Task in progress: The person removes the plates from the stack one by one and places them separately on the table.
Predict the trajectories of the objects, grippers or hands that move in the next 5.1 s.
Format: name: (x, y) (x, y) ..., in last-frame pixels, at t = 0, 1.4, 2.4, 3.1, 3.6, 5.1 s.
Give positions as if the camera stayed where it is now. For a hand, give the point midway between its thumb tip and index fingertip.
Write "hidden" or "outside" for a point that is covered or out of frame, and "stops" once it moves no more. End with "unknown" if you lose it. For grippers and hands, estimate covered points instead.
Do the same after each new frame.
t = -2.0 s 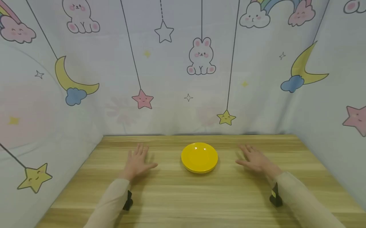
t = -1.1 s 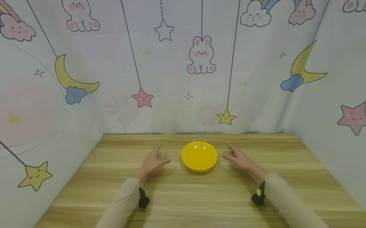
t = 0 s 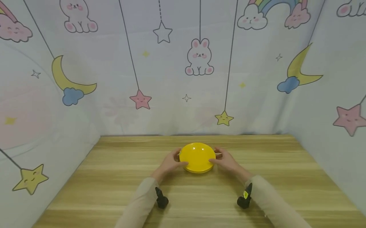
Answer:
yellow plastic plate: (197, 156) (198, 156) (199, 155) (209, 147) (222, 142) (235, 155)
right hand: (208, 152) (208, 152) (210, 150) (220, 143) (233, 141) (246, 155)

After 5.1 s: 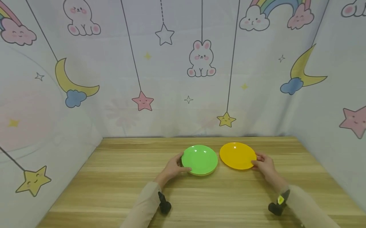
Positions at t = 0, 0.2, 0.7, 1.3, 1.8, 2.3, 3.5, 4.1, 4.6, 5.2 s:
right hand: (249, 157) (249, 157) (249, 159) (250, 158) (250, 152) (235, 146) (211, 155) stops

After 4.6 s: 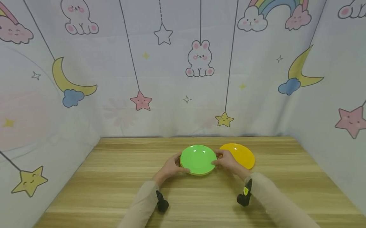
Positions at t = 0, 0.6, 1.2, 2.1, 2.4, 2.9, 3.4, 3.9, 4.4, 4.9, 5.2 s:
green plastic plate: (198, 160) (199, 158) (199, 157) (215, 149) (224, 146) (237, 145) (249, 145) (259, 146) (268, 150) (273, 154) (274, 156)
right hand: (209, 156) (209, 154) (210, 152) (227, 147) (235, 144) (249, 144) (260, 146) (270, 148) (279, 155) (284, 160) (287, 162)

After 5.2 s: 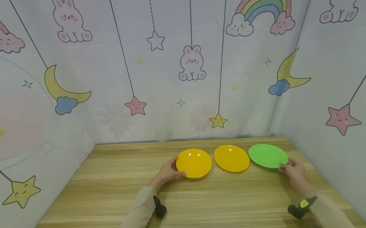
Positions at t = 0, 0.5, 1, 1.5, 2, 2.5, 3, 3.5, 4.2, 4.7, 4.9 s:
right hand: (281, 162) (281, 161) (280, 160) (279, 162) (280, 160) (267, 152) (240, 150) (222, 152) (206, 158) stops

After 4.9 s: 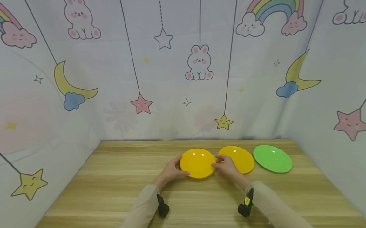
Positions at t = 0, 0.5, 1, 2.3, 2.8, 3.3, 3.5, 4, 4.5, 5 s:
yellow plastic plate: (198, 163) (198, 163) (198, 163) (202, 163) (204, 163) (209, 163) (211, 163) (221, 164) (232, 171) (243, 179)
right hand: (210, 159) (210, 160) (209, 161) (213, 159) (215, 158) (220, 158) (222, 158) (233, 161) (244, 166) (253, 171)

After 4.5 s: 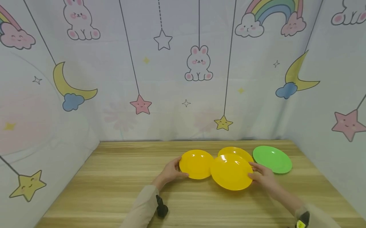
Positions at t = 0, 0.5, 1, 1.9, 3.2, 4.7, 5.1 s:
yellow plastic plate: (232, 172) (242, 180) (250, 188) (253, 201) (251, 199) stops
right hand: (244, 167) (253, 172) (260, 180) (261, 189) (257, 187) (213, 164) (209, 164)

